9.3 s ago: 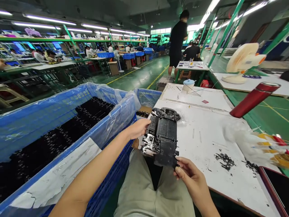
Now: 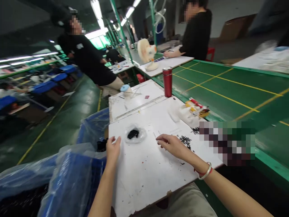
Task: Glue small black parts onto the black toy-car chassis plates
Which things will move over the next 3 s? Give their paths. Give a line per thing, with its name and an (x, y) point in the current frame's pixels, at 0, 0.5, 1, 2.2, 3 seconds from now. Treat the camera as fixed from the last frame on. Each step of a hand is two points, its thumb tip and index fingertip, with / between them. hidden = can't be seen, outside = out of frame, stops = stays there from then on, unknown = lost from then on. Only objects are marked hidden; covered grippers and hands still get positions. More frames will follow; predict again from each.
clear plastic bag of small black parts: (134, 134) (133, 137) (133, 139) (135, 140) (136, 139)
right hand: (159, 142)/(156, 141) (135, 132)/(138, 131) (135, 132)/(136, 135) (136, 134)/(138, 136) (141, 137)/(140, 130)

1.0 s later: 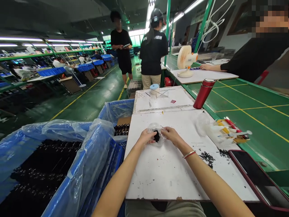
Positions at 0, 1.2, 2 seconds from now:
left hand: (154, 130)/(154, 130) (156, 130)/(156, 132) (155, 134)/(149, 128)
right hand: (159, 130)/(160, 132) (161, 132)/(161, 134) (165, 136)/(164, 129)

